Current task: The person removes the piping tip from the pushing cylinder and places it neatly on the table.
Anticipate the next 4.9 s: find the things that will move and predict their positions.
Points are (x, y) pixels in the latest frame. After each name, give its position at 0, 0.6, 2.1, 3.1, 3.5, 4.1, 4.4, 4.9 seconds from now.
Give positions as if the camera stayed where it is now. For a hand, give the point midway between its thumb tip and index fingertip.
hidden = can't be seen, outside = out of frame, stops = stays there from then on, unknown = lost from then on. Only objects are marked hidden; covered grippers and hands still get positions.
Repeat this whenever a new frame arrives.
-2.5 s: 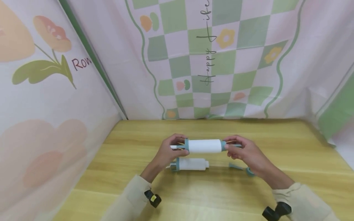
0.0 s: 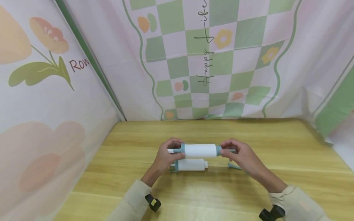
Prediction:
white piping cylinder with teal collar: (197, 150) (198, 151) (196, 151) (196, 149) (197, 148) (195, 144) (194, 141) (192, 137)
teal screw ring: (218, 150) (220, 151) (218, 151) (220, 148) (223, 148) (224, 145) (226, 143) (226, 141)
left hand: (192, 148) (193, 148) (191, 149) (191, 147) (192, 147) (189, 144) (189, 141) (188, 138)
right hand: (227, 148) (230, 146) (226, 149) (226, 147) (229, 149) (231, 145) (232, 143) (234, 140)

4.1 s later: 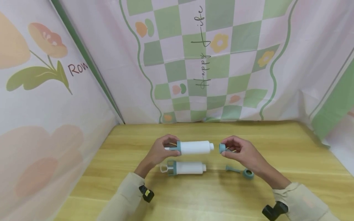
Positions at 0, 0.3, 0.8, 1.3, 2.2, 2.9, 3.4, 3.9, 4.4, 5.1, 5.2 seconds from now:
white piping cylinder with teal collar: (192, 147) (191, 144) (190, 139) (187, 135) (188, 138) stops
teal screw ring: (222, 148) (223, 146) (224, 143) (225, 142) (224, 144) (223, 144) (221, 145) (219, 146) (216, 149) (213, 152) (212, 152)
left hand: (187, 147) (187, 144) (186, 141) (184, 136) (185, 140) (182, 138) (180, 135) (193, 142) (214, 149) (219, 152) (219, 152)
right hand: (229, 148) (230, 146) (231, 143) (232, 142) (231, 143) (230, 144) (229, 144) (227, 146) (225, 148) (221, 151) (221, 151)

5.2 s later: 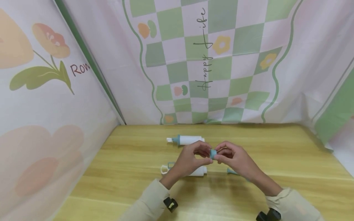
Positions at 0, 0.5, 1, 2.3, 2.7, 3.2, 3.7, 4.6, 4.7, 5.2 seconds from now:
teal screw ring: (213, 154) (208, 150) (209, 154) (210, 155) (212, 154) (217, 152) (228, 147) (243, 138) stops
long teal piping tip: hidden (215, 153) (215, 154) (204, 154) (205, 153) (208, 150) (213, 147) (221, 134) (223, 135) (230, 136)
left hand: (220, 154) (215, 150) (215, 154) (215, 155) (215, 153) (215, 150) (217, 148) (226, 137) (228, 137) (233, 139)
right hand: (222, 153) (226, 155) (225, 156) (218, 153) (220, 153) (225, 150) (235, 146) (250, 137) stops

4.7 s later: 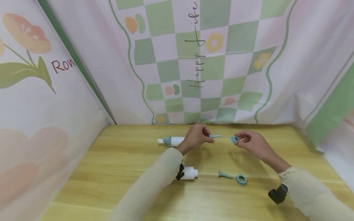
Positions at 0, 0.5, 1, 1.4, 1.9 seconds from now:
long teal piping tip: (215, 136) (222, 138) (221, 142) (224, 143) (223, 146)
left hand: (220, 139) (226, 140) (225, 143) (228, 145) (226, 147)

